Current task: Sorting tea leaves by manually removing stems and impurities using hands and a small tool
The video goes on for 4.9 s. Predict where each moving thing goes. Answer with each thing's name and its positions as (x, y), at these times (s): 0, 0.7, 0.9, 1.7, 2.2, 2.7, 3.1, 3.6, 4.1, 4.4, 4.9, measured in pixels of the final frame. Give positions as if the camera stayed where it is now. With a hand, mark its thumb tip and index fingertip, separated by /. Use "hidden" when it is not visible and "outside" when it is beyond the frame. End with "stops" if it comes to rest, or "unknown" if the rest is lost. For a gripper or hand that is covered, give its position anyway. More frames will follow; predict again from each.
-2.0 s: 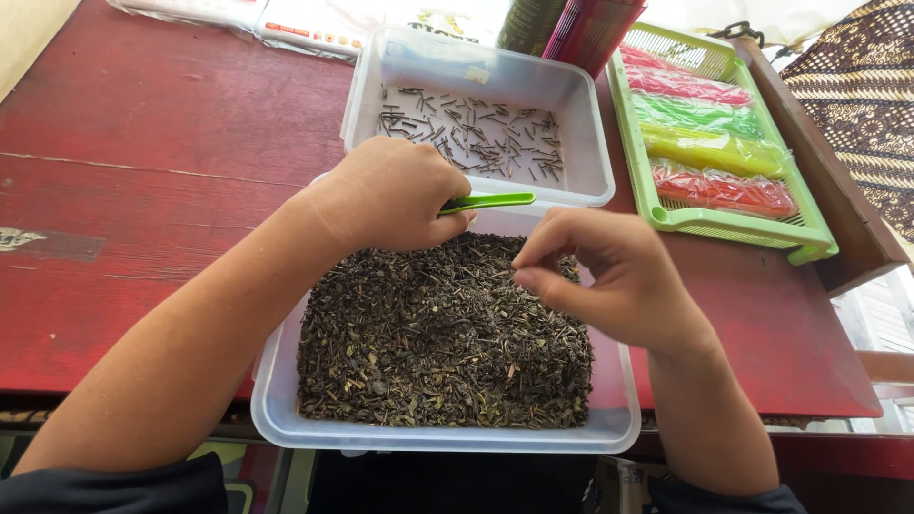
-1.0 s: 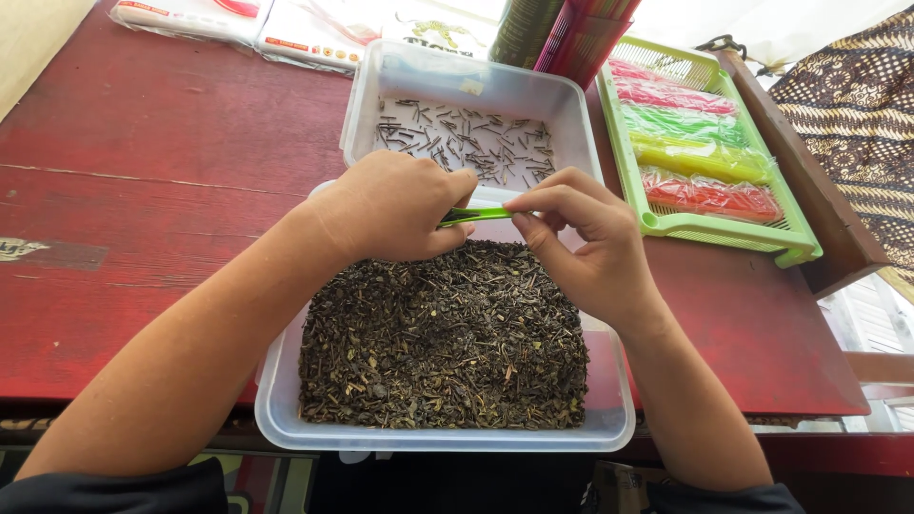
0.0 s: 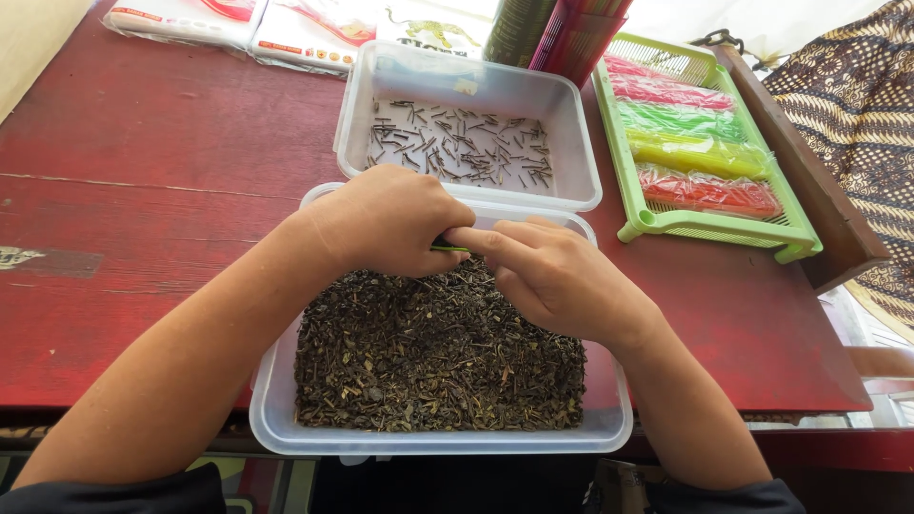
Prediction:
green plastic spoon: (448, 248) (439, 154) (437, 148) (514, 297) (488, 256) (458, 234) (474, 233) (470, 230) (413, 115) (423, 121) (423, 116)
left hand: (457, 253)/(432, 241) (444, 178)/(394, 198) (442, 171)/(387, 192) (493, 306)/(450, 291) (470, 272)/(452, 248) (446, 87)/(472, 94) (484, 278)/(476, 210) (462, 245)/(427, 247) (411, 144)/(360, 165) (420, 161)/(379, 174) (411, 144)/(386, 152)
right hand: (502, 260)/(449, 234) (539, 239)/(556, 171) (522, 247)/(533, 186) (567, 265)/(536, 224) (512, 271)/(532, 268) (517, 249)/(543, 261) (516, 246)/(540, 255) (510, 254)/(515, 237) (496, 263)/(493, 266) (448, 309)/(448, 309) (343, 383)/(273, 322)

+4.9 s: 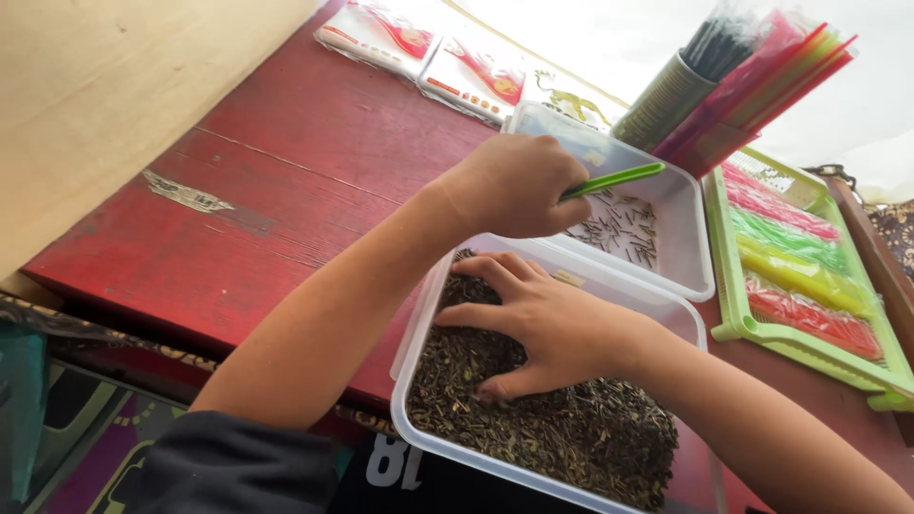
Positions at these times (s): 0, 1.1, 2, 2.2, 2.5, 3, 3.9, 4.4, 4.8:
green plastic spoon: (600, 183) (602, 197) (606, 209) (606, 209) (602, 224) (605, 267) (619, 267) (616, 239) (613, 206)
left hand: (584, 204)/(551, 203) (583, 218)/(555, 221) (580, 224)/(549, 224) (581, 224)/(550, 226) (574, 236)/(546, 233) (578, 280)/(551, 263) (590, 277)/(562, 268) (592, 254)/(566, 249) (588, 217)/(552, 227)
right hand: (477, 398)/(431, 324) (559, 393)/(547, 370) (514, 382)/(515, 364) (513, 371)/(528, 374) (559, 354)/(575, 354) (688, 301)/(690, 303) (676, 297)/(677, 294) (647, 325)/(648, 324) (544, 313)/(561, 308)

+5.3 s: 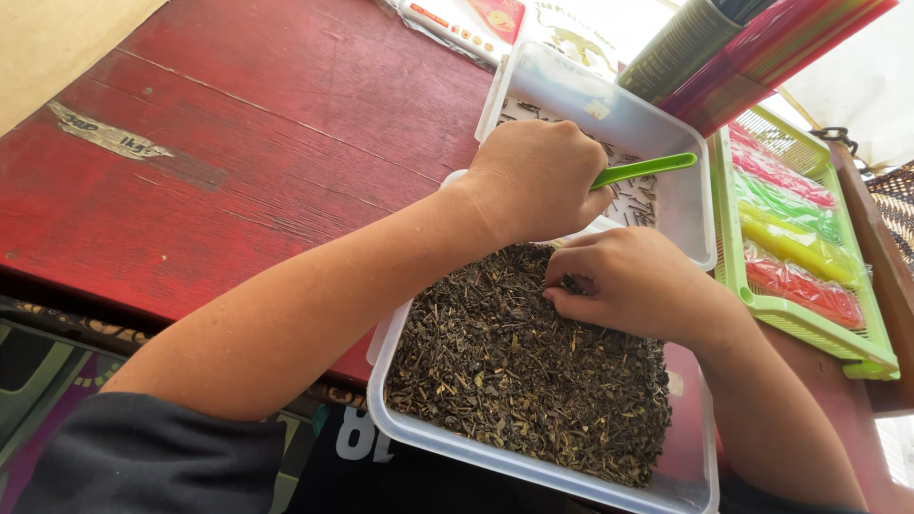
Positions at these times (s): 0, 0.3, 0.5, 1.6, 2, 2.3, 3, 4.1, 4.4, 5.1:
green plastic spoon: (634, 170) (631, 175) (622, 193) (613, 234) (623, 211) (639, 217) (646, 241) (634, 258) stops
left hand: (601, 177)/(561, 191) (600, 180)/(562, 196) (597, 213)/(569, 198) (584, 244)/(560, 223) (591, 224)/(559, 216) (609, 233)/(576, 226) (606, 249)/(590, 233) (599, 266)/(583, 242) (598, 269)/(573, 243) (599, 268)/(568, 245)
right hand: (542, 298)/(565, 290) (548, 293)/(573, 291) (605, 278)/(607, 283) (682, 250)/(694, 260) (672, 283)/(683, 277) (602, 341)/(630, 329) (474, 423)/(416, 398) (584, 416)/(560, 423) (569, 400)/(545, 393) (605, 356)/(592, 343)

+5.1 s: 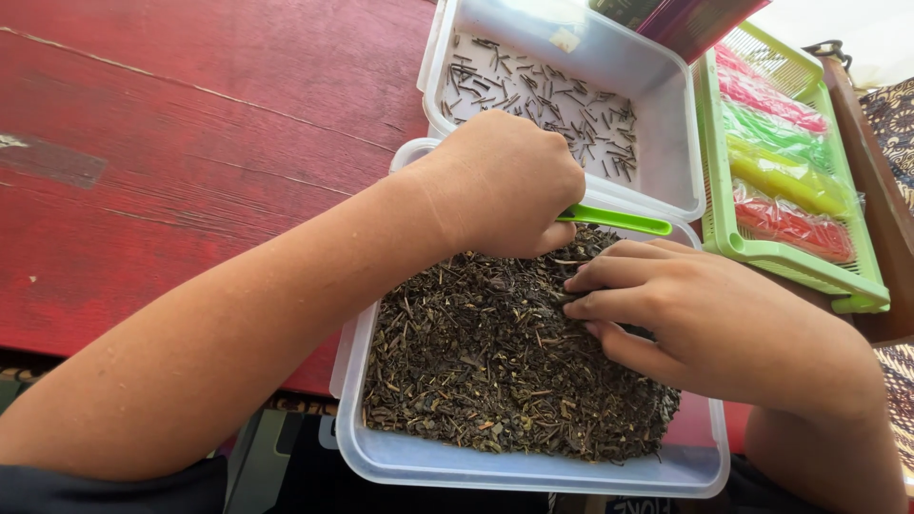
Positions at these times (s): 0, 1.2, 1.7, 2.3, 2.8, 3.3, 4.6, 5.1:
green plastic spoon: (606, 217) (602, 215) (603, 211) (606, 211) (605, 209) (600, 211) (571, 205) (604, 207)
right hand: (583, 340)/(569, 323) (585, 306)/(555, 295) (572, 315)/(624, 316) (542, 322)/(555, 312) (666, 268)/(666, 258) (683, 233)/(670, 218) (614, 274)/(589, 201) (543, 332)/(497, 297)

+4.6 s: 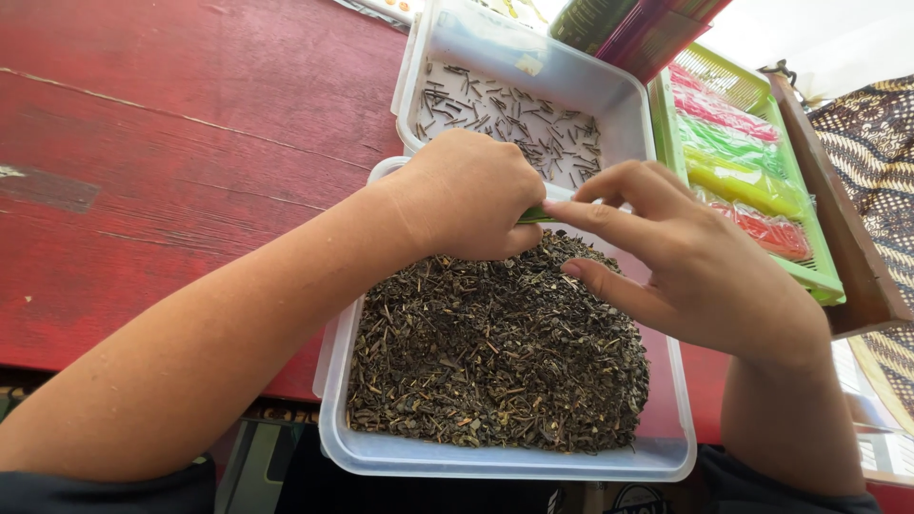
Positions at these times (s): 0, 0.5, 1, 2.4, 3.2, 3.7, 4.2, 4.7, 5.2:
green plastic spoon: (536, 214) (565, 215) (567, 212) (565, 209) (552, 209) (563, 209) (558, 208) (556, 207) (564, 207)
thin dark tea stem: hidden hidden hidden hidden (552, 238) (604, 230) (590, 231) (592, 229) (607, 192)
right hand: (571, 273)/(543, 208) (513, 332)/(469, 302) (519, 360)/(449, 327) (485, 342)/(462, 330) (548, 241)/(572, 243) (629, 197)/(649, 215) (609, 220)/(638, 232) (614, 208)/(643, 218) (624, 167)/(658, 177)

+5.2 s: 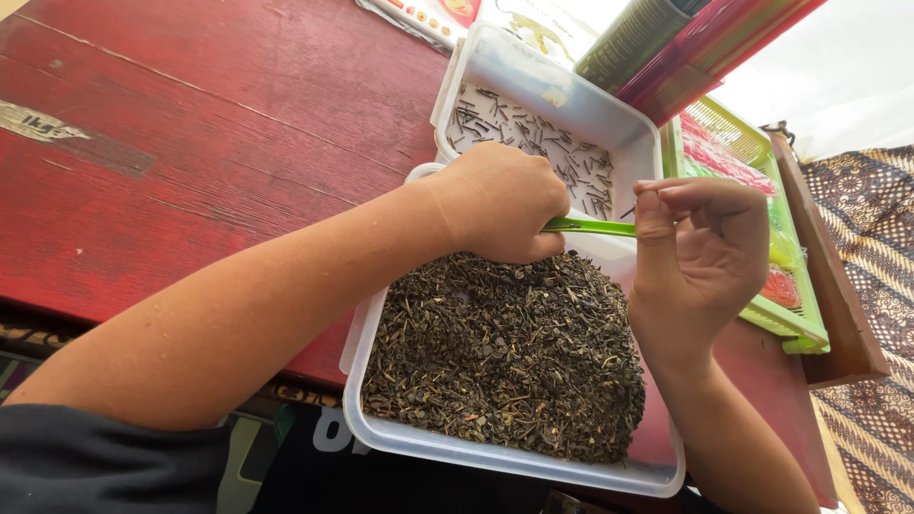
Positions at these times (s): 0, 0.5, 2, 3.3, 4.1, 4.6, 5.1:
green plastic spoon: (581, 226) (575, 220) (577, 228) (586, 202) stops
left hand: (562, 244)/(533, 228) (564, 238)/(534, 224) (564, 228)/(527, 232) (564, 211)/(517, 224) stops
right hand: (646, 191)/(676, 202) (628, 195)/(645, 202) (572, 224)/(566, 219) (506, 307)/(503, 300) (495, 310)/(511, 319) (492, 320)/(468, 303) (490, 334)/(477, 322)

